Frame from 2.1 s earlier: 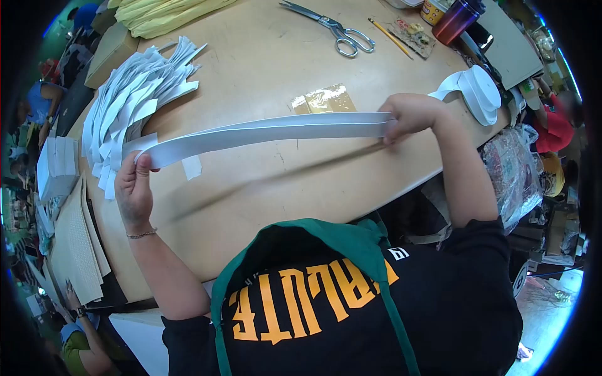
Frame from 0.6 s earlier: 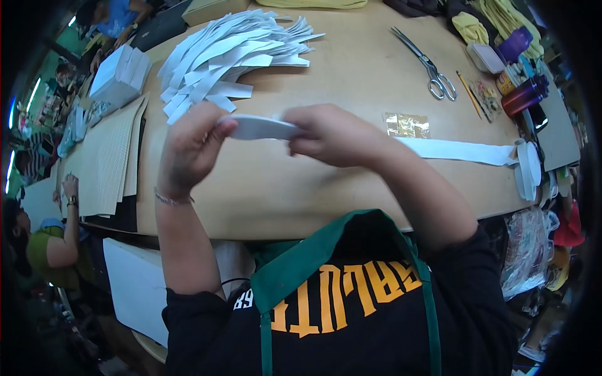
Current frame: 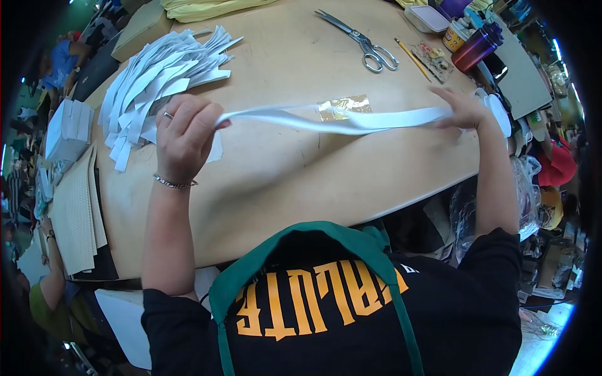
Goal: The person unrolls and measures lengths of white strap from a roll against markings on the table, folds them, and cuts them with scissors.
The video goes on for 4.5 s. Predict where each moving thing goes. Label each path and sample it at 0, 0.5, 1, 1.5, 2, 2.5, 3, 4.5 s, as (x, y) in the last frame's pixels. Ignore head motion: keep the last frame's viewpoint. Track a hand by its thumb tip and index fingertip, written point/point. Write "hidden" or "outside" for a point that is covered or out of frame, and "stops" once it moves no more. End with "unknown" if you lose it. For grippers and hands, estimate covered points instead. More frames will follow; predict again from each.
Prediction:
long white strap: (329, 123) (229, 144) (341, 153) (300, 126) (278, 170) (294, 186) (203, 153) (299, 143)
left hand: (222, 115)/(218, 111) (210, 155)/(199, 110) (157, 167)/(155, 161) (144, 164)/(143, 160) (97, 245)/(90, 237) (136, 240)/(125, 229) (163, 145)/(161, 140) (135, 184)/(136, 179)
right hand: (438, 120)/(428, 89) (244, 162)/(243, 162) (224, 173)/(222, 169) (416, 132)/(421, 119) (317, 224)/(255, 129) (208, 242)/(178, 186) (212, 172)/(200, 146) (366, 155)/(372, 126)

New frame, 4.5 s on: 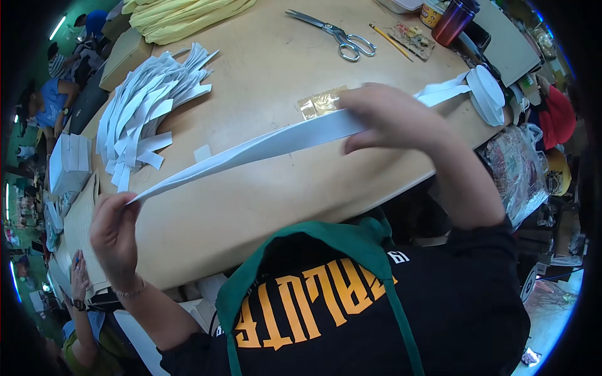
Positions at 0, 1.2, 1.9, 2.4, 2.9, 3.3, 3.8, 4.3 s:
long white strap: (273, 144) (198, 191) (215, 189) (223, 171) (285, 122) (278, 118) (274, 121) (272, 122)
left hand: (132, 205)/(132, 199) (196, 197)/(187, 184) (196, 194)/(197, 183) (164, 180)/(167, 178) (225, 151)/(229, 155) (211, 152)/(218, 154) (213, 156)/(201, 145) (214, 158)/(199, 145)
right hand: (346, 145)/(347, 116) (206, 187)/(205, 175) (219, 189)/(221, 177) (262, 167)/(262, 156) (350, 85)/(351, 77) (229, 169)/(215, 151) (226, 161)/(219, 148) (228, 163)/(218, 154)

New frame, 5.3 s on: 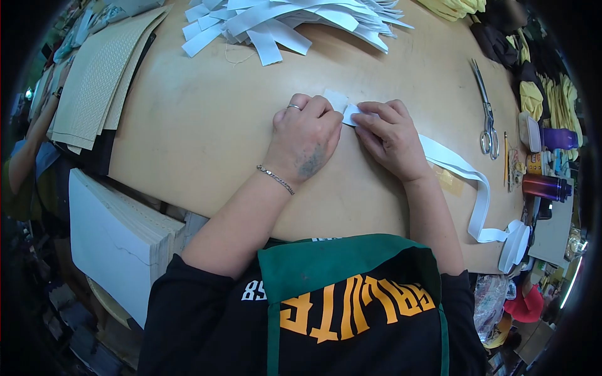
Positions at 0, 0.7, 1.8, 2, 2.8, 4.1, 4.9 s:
long white strap: (437, 152) (430, 147) (430, 148) (433, 149) (459, 169) (453, 170) (462, 172)
left hand: (334, 126)/(335, 122) (335, 124)/(336, 120) (335, 123)/(336, 119) (332, 121)/(336, 115) (356, 128)/(359, 124) (373, 144)/(391, 133) (428, 148)/(432, 114)
right hand: (362, 129)/(359, 121) (357, 131)/(351, 116) (354, 129)/(354, 114) (355, 129)/(356, 115) (390, 145)/(396, 122) (404, 184)/(430, 162) (434, 178)/(452, 159)

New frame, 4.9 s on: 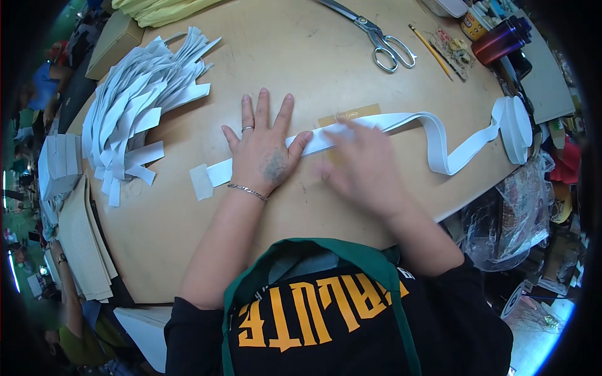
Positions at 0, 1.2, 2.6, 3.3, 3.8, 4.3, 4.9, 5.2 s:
long white strap: (367, 122) hidden hidden (378, 122) (387, 120) (437, 133) stops
metal scissors: (369, 28) (433, 101) (365, 207) (365, 208) (364, 198) (390, 189) (408, 46) (408, 47)
right hand: (321, 167)/(330, 129) (435, 160)/(434, 166) (366, 242)/(375, 261) (363, 240)/(372, 263) (366, 228)/(379, 254) (394, 233)/(400, 251) (429, 69)/(434, 56) (349, 172)/(347, 151)

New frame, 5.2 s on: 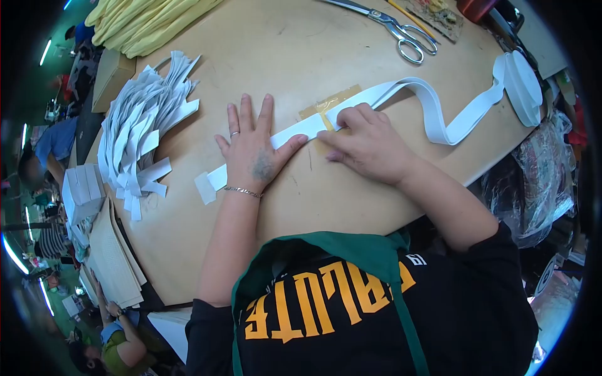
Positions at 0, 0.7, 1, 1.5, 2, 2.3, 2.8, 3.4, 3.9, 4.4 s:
short white strap piece: (280, 140) (277, 140) (269, 142) (64, 145) (109, 127) (111, 124) (105, 120) (102, 128) hidden hidden
left hand: (302, 141)/(265, 99) (304, 141)/(263, 100) (296, 144)/(271, 119) (56, 156)/(60, 155) (105, 123)/(104, 127) (102, 121)/(104, 124) (96, 122)/(101, 122) (93, 132)/(102, 130) (310, 124)/(300, 80) (317, 124)/(305, 76)
right hand: (335, 159)/(330, 138) (318, 138)/(312, 117) (304, 132)/(301, 112) (332, 132)/(337, 127) (332, 128)/(342, 125) (334, 123)/(344, 121) (337, 133)/(351, 130) (331, 132)/(350, 126) (338, 135)/(348, 131) (333, 133)/(344, 129)

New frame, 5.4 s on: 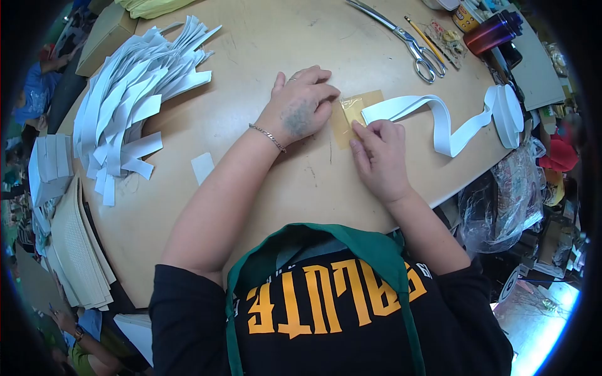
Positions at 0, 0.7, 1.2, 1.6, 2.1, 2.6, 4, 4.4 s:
long white strap: (441, 118) (441, 118) (441, 118) (441, 118) (441, 118) (441, 118) (435, 140) (439, 173)
left hand: (329, 112)/(333, 99) (329, 101)/(331, 78) (341, 105)/(344, 92) (350, 110)/(350, 74) (342, 101)/(343, 70) (347, 95)/(338, 66) (350, 153)/(354, 166) (316, 196)/(318, 192)
right hand: (356, 144)/(357, 124) (356, 146)/(351, 131) (343, 148)/(345, 122) (349, 154)/(350, 128) (355, 163)/(357, 140) (348, 146)/(348, 125) (371, 175)/(368, 156) (344, 230)/(350, 204)

